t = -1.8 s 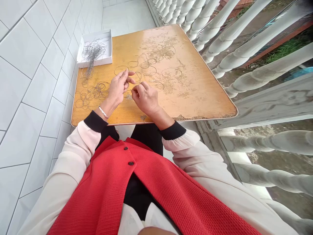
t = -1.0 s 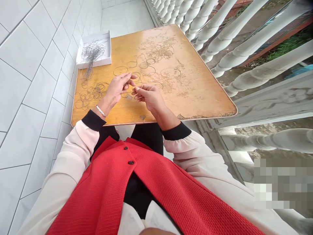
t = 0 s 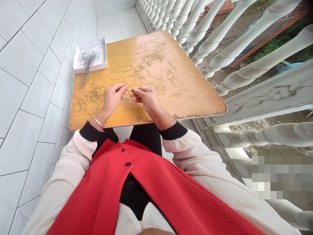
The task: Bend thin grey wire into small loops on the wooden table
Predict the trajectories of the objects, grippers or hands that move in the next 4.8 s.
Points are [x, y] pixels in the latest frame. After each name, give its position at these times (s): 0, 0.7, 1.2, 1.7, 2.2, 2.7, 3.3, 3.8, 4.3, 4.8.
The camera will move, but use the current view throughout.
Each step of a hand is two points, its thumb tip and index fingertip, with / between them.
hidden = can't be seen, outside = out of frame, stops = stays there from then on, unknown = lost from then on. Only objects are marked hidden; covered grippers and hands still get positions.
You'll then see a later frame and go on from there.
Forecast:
thin grey wire loop: [133, 82] [133, 86] [132, 89] [130, 85] [131, 85] [133, 90] [128, 85] [129, 85] [134, 91] [134, 91]
left hand: [129, 87]/[129, 91] [126, 86]/[125, 90] [125, 87]/[125, 91] [124, 84]/[123, 90] [124, 85]/[123, 91] [124, 87]/[125, 93] [120, 86]/[122, 92] [126, 92]/[125, 93] [128, 94]/[125, 93] [129, 95]/[127, 94]
right hand: [131, 88]/[132, 92] [125, 92]/[130, 97] [124, 99]/[128, 99] [125, 97]/[128, 98] [126, 99]/[128, 98] [126, 96]/[129, 97] [129, 96]/[129, 96] [130, 92]/[130, 97] stops

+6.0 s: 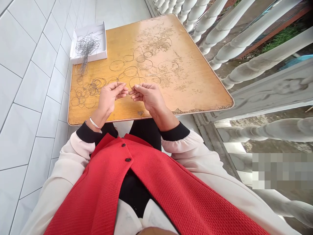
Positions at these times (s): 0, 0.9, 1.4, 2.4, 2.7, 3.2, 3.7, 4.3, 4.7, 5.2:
thin grey wire loop: [135, 83] [135, 85] [133, 91] [136, 92] [137, 91] [138, 85] [149, 61] [170, 59] [163, 55] [163, 55]
left hand: [126, 83]/[127, 87] [124, 86]/[121, 83] [128, 95]/[127, 96] [130, 102]/[132, 104] [132, 104]/[133, 107] [131, 100]/[133, 102] [142, 65]/[137, 71] [161, 59]/[162, 63] [136, 38]/[140, 40] [89, 76]/[89, 76]
right hand: [130, 83]/[133, 90] [132, 92]/[126, 94] [134, 94]/[128, 95] [134, 84]/[132, 86] [136, 82]/[135, 86] [138, 86]/[139, 85] [171, 78]/[168, 77] [173, 83]/[168, 84] [170, 85]/[167, 84] [131, 84]/[128, 85]

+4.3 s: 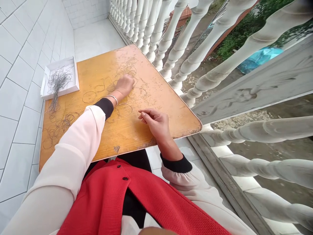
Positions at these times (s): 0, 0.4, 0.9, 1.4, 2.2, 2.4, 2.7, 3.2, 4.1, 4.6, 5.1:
thin grey wire loop: [137, 85] [130, 84] stops
thin grey wire loop: hidden hidden hidden [82, 120] [98, 110] [93, 114] [93, 116] [95, 115] [100, 120] [104, 88] [94, 84]
left hand: [131, 85]/[132, 89] [100, 76]/[103, 77] [60, 114]/[61, 114] [84, 125]/[86, 120] [82, 115]/[83, 115] [87, 112]/[92, 114] [90, 110]/[94, 114] [95, 115]/[96, 119] [100, 117]/[101, 120] [79, 111]/[80, 108] [68, 117]/[70, 117]
right hand: [141, 113]/[138, 112] [140, 113]/[137, 112] [104, 116]/[101, 117] [90, 114]/[90, 116] [104, 104]/[109, 107] [105, 108]/[107, 110] [101, 111]/[107, 116] [107, 111]/[110, 116] [105, 122]/[108, 123] [110, 84]/[109, 85] [96, 82]/[98, 83]

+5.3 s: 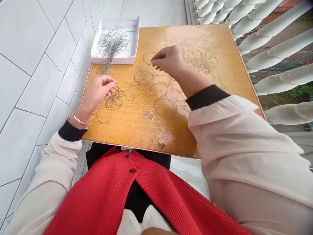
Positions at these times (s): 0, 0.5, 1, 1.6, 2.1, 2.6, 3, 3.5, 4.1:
thin grey wire strand: hidden hidden hidden [136, 87] [135, 97] [173, 69] [175, 82] [145, 107] [147, 109]
left hand: [113, 84]/[115, 86] [121, 92]/[123, 91] [127, 93]/[129, 87] [135, 87]/[134, 93] [138, 91]/[134, 96] [131, 79]/[130, 85] [119, 92]/[129, 83] [153, 93]/[150, 100] [147, 96]/[148, 101]
right hand: [149, 64]/[148, 65] [134, 78]/[133, 82] [143, 80]/[143, 82] [142, 96]/[135, 90] [140, 100]/[137, 105] [169, 72]/[165, 79] [171, 82]/[173, 87] [156, 114]/[155, 110] [144, 124]/[144, 123]

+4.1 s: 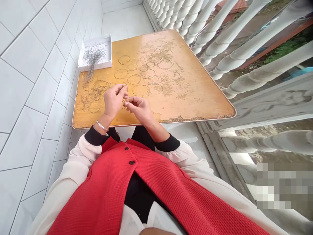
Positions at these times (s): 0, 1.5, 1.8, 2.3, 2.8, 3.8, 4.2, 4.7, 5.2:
thin grey wire strand: [124, 93] [128, 96] [130, 95] [127, 95] [131, 93] [134, 93] [129, 98] [131, 97] [130, 91]
left hand: [124, 85]/[125, 88] [124, 95]/[125, 98] [124, 96]/[125, 99] [122, 93]/[124, 97] [119, 90]/[119, 94] [113, 81]/[120, 88] [112, 83]/[120, 95] [120, 86]/[116, 87] [122, 86]/[118, 83]
right hand: [122, 102]/[126, 105] [147, 93]/[147, 85] [134, 99]/[133, 101] [133, 97]/[132, 97] [143, 90]/[145, 96] [136, 86]/[138, 92] [135, 87]/[137, 93] [137, 87]/[138, 94] [140, 83]/[141, 90]

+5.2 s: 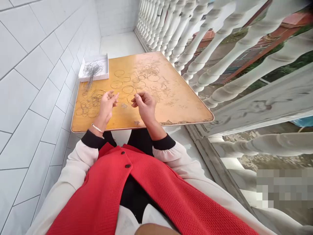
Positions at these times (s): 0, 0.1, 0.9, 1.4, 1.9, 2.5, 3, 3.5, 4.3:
left hand: [119, 94]/[116, 92] [118, 95]/[117, 94] [121, 101]/[122, 102] [117, 97]/[115, 93] [124, 98]/[122, 106] [120, 100]/[117, 104] [121, 96]/[120, 100] [118, 98]/[119, 100] [116, 96]/[120, 95]
right hand: [134, 92]/[136, 98] [133, 92]/[135, 99] [132, 96]/[133, 99] [131, 98]/[134, 100] [136, 100]/[135, 102] [123, 100]/[124, 102] [125, 95]/[123, 99] [128, 95]/[125, 99] [129, 96]/[125, 97]

